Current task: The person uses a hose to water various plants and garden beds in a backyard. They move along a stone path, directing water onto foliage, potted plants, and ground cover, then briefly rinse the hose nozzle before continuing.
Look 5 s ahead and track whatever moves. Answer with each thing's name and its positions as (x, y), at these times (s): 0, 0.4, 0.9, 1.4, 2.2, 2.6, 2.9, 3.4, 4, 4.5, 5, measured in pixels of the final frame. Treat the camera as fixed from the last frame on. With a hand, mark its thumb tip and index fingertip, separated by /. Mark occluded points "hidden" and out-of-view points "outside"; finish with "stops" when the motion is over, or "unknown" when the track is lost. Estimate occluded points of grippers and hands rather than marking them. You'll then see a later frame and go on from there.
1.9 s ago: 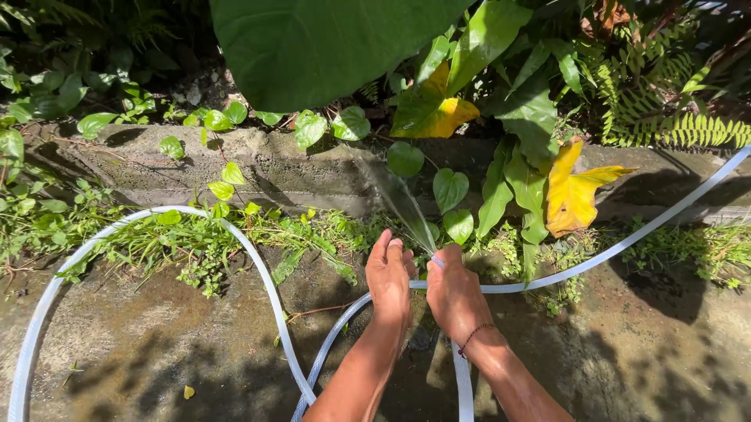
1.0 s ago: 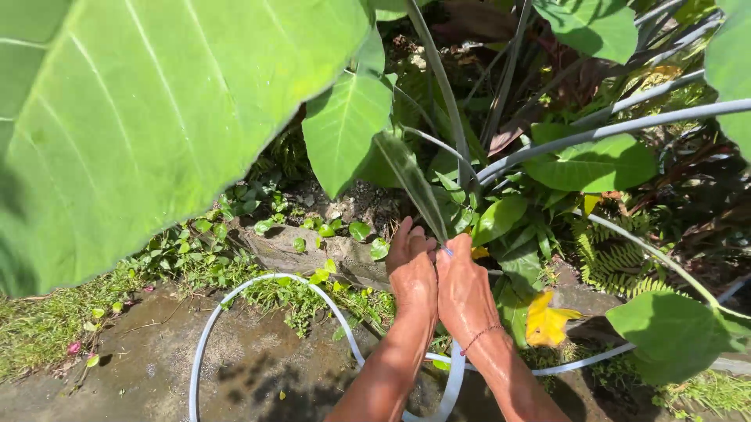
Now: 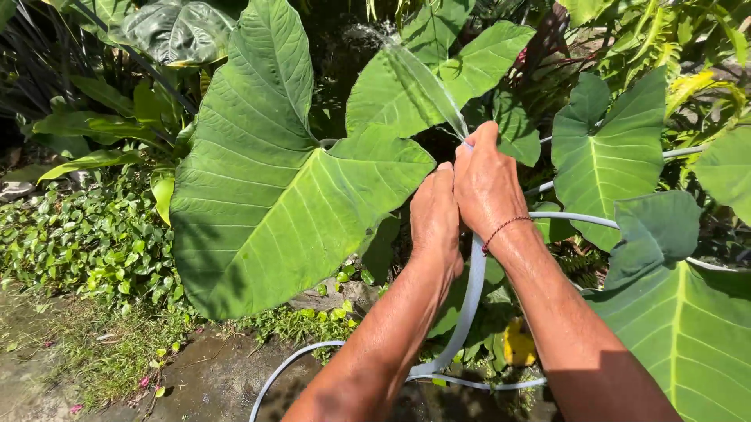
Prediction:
translucent white garden hose: (475, 279) (521, 239) (491, 303) (468, 343) (279, 387) outside outside outside outside outside outside
left hand: (447, 172)/(457, 181) (493, 148)/(524, 174) (479, 128)/(517, 163) (457, 133)/(470, 143) (120, 179)/(219, 175) outside/(44, 242) outside outside outside outside outside
right hand: (465, 150)/(470, 148) (517, 107)/(525, 104) (502, 85)/(508, 82) (456, 111)/(463, 105) (199, 130)/(213, 122) outside/(28, 152) outside outside outside outside outside

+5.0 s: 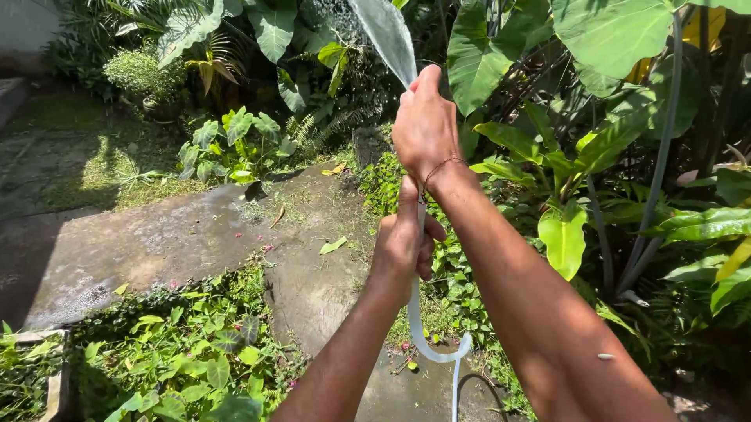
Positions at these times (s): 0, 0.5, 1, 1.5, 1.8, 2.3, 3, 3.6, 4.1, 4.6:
translucent white garden hose: (419, 229) (379, 231) (341, 178) (269, 137) (241, 127) (217, 94) (162, 74) (122, 64) (121, 64) (146, 62)
left hand: (403, 178)/(440, 238) (368, 129)/(397, 167) (321, 98)/(347, 128) (247, 63)/(272, 91) (220, 57)/(243, 82) (193, 42)/(214, 63) (138, 30)/(157, 49) (104, 34)/(116, 43) (113, 39)/(122, 50) (134, 36)/(146, 46)
right hand: (414, 94)/(417, 93) (368, 68)/(371, 66) (313, 54)/(316, 53) (245, 33)/(248, 33) (219, 30)/(221, 30) (188, 20)/(190, 21) (141, 12)/(143, 12) (101, 17)/(104, 17) (106, 19)/(111, 20) (127, 18)/(131, 20)

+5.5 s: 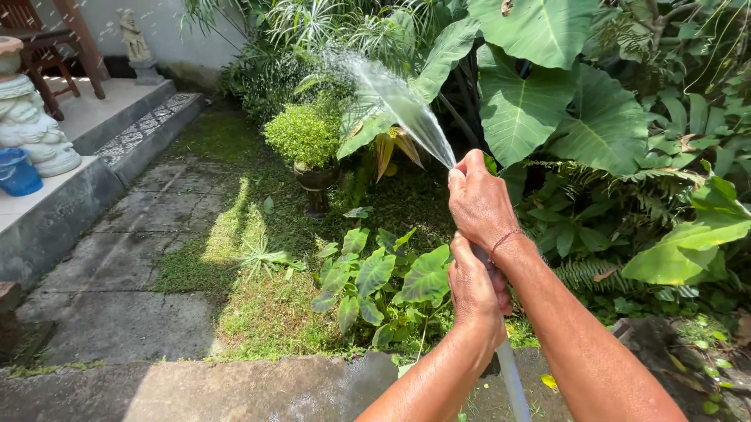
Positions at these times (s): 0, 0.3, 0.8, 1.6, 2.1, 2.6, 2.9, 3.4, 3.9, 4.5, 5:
translucent white garden hose: (508, 363) (497, 350) (485, 357) (506, 339) (555, 321) (569, 320) (569, 316) (555, 318) (541, 316) (541, 325) (535, 327)
left hand: (458, 236)/(491, 267) (462, 195)/(484, 228) (474, 217)/(486, 257) (486, 202)/(503, 242) (535, 186)/(531, 227) (559, 195)/(554, 235) (556, 192)/(557, 236) (539, 192)/(547, 235) (525, 194)/(532, 233) (528, 199)/(536, 238) (539, 203)/(528, 238)
right hand: (454, 172)/(456, 174) (450, 172)/(451, 174) (455, 198)/(458, 203) (459, 195)/(461, 197) (489, 181)/(491, 188) (511, 186)/(511, 196) (511, 187)/(513, 197) (500, 187)/(503, 196) (493, 186)/(494, 193) stops

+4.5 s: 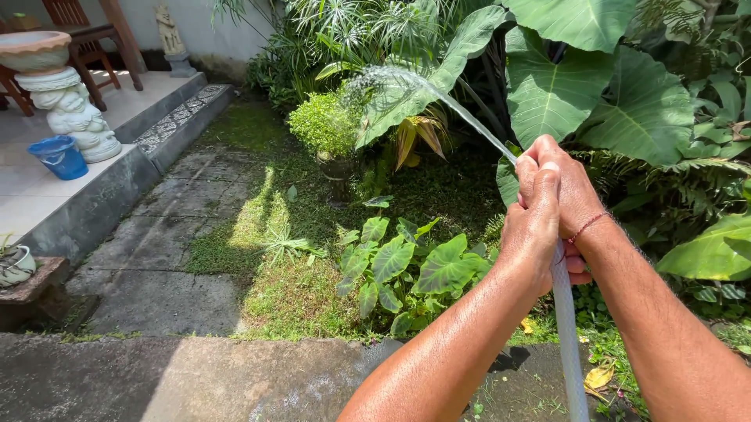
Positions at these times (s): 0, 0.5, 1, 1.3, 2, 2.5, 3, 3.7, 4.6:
translucent white garden hose: (563, 302) (557, 304) (548, 303) (553, 302) (550, 308) (560, 322) (599, 358) outside hidden
left hand: (554, 171)/(562, 215) (566, 172)/(553, 214) (552, 173)/(546, 213) (555, 170)/(556, 216) (554, 166)/(550, 213) (576, 166)/(574, 216) (622, 192)/(624, 250) outside unknown
right hand: (518, 162)/(520, 172) (518, 163)/(519, 171) (515, 162)/(514, 168) (520, 160)/(519, 167) (517, 165)/(517, 172) (543, 171)/(544, 178) (601, 194)/(602, 203) outside unknown

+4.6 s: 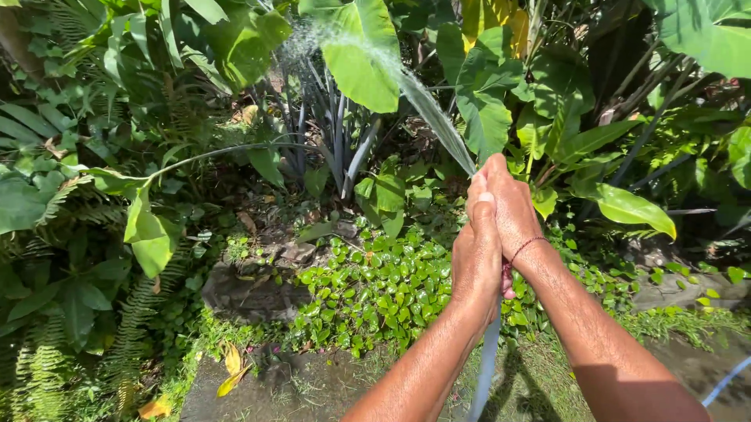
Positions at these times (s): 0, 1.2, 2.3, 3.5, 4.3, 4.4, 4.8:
translucent white garden hose: (490, 346) (579, 336) outside outside outside outside outside
left hand: (486, 198)/(505, 232) (626, 207)/(634, 242) outside outside outside outside outside
right hand: (475, 184)/(478, 188) (626, 198)/(629, 204) outside outside outside outside outside

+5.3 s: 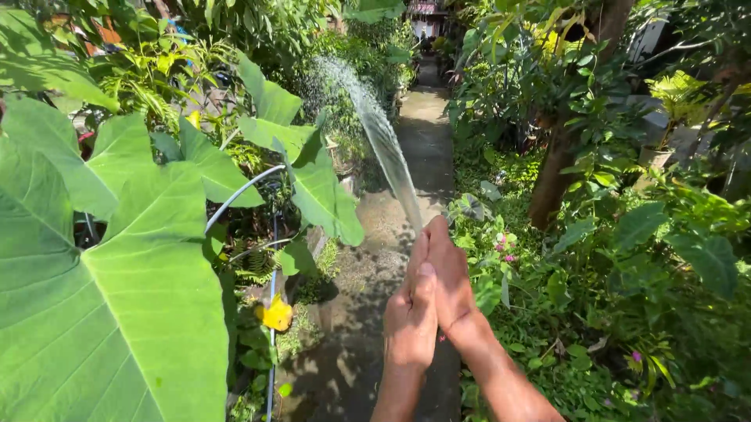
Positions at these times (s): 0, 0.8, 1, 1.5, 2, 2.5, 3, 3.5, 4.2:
translucent white garden hose: (421, 234) (443, 172) (432, 161) (420, 142) (430, 137) (440, 133) (433, 133) (436, 179) (453, 105)
left hand: (426, 268)/(443, 274) (445, 192)/(453, 200) (434, 175)/(435, 168) (420, 155)/(424, 156) (430, 145)/(430, 140) (441, 142)/(449, 156) (435, 143)/(436, 138) (432, 132)/(434, 131) (456, 114)/(459, 125)
right hand: (429, 234)/(429, 257) (443, 176)/(446, 183) (433, 163)/(436, 169) (423, 143)/(425, 150) (433, 142)/(436, 148) (441, 137)/(443, 144) (435, 134)/(437, 141) (434, 132)/(436, 139) (452, 106)/(454, 112)

